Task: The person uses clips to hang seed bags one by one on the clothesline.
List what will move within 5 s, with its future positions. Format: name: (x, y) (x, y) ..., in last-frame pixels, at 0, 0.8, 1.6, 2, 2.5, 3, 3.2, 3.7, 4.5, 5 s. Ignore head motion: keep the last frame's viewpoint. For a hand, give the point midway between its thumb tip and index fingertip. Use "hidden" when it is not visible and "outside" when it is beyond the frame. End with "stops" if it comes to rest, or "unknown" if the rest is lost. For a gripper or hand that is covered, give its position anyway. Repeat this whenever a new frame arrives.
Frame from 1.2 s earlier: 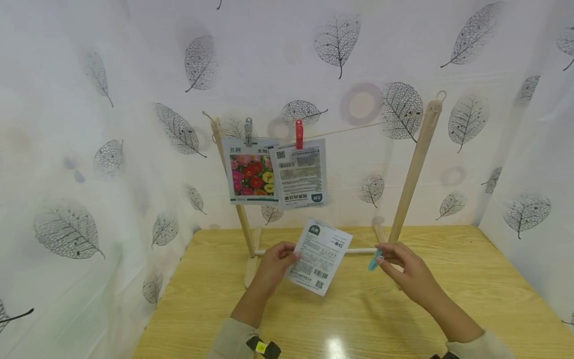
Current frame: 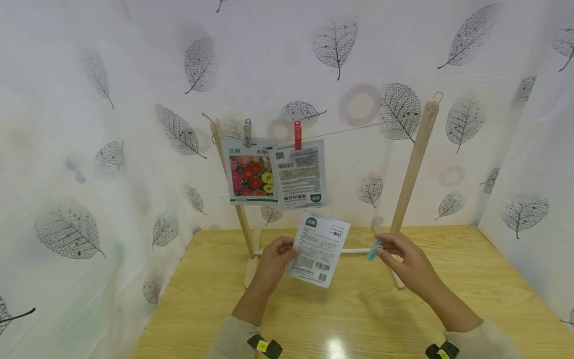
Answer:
white seed packet with green logo: (318, 250) (319, 247) (321, 245) (322, 242) (324, 240) (324, 238) (324, 237) (325, 234) (327, 229) (327, 224)
light blue clip: (374, 249) (370, 242) (370, 233) (369, 230) (368, 225) (368, 220) (368, 218) (368, 213) (367, 206) (366, 201)
left hand: (300, 247) (301, 244) (303, 243) (303, 242) (305, 239) (305, 238) (306, 237) (307, 234) (307, 230) (307, 226)
right hand: (377, 244) (374, 237) (373, 228) (372, 224) (371, 219) (370, 215) (371, 212) (372, 206) (370, 200) (370, 195)

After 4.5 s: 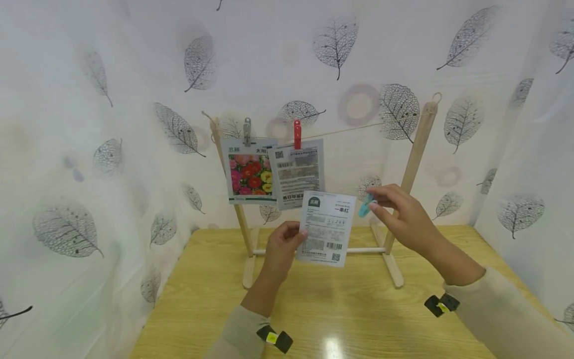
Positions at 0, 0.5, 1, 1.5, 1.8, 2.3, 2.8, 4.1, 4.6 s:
white seed packet with green logo: (326, 228) (325, 224) (327, 219) (327, 214) (327, 211) (327, 208) (328, 205) (334, 198) (336, 195)
light blue clip: (366, 205) (365, 201) (364, 196) (363, 193) (365, 190) (366, 187) (366, 182) (369, 158) (370, 150)
left hand: (306, 230) (306, 225) (308, 221) (307, 217) (307, 213) (308, 211) (309, 208) (313, 202) (315, 199)
right hand: (369, 199) (369, 195) (368, 190) (367, 187) (368, 184) (369, 180) (370, 176) (372, 153) (373, 143)

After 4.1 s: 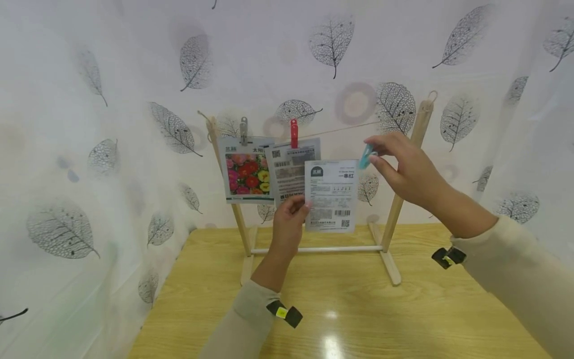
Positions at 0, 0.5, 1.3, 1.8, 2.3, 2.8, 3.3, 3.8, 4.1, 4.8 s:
white seed packet with green logo: (331, 196) (333, 193) (335, 188) (336, 186) (336, 185) (336, 182) (336, 179) (336, 177) stops
light blue clip: (366, 157) (366, 148) (363, 133) (358, 124) (352, 120) (346, 119) (343, 124) (342, 129) stops
left hand: (310, 201) (313, 197) (313, 195) (314, 192) (313, 190) (314, 188) (314, 186) stops
right hand: (369, 151) (369, 142) (365, 129) (360, 118) (355, 111) (348, 110) (344, 115) (341, 119) stops

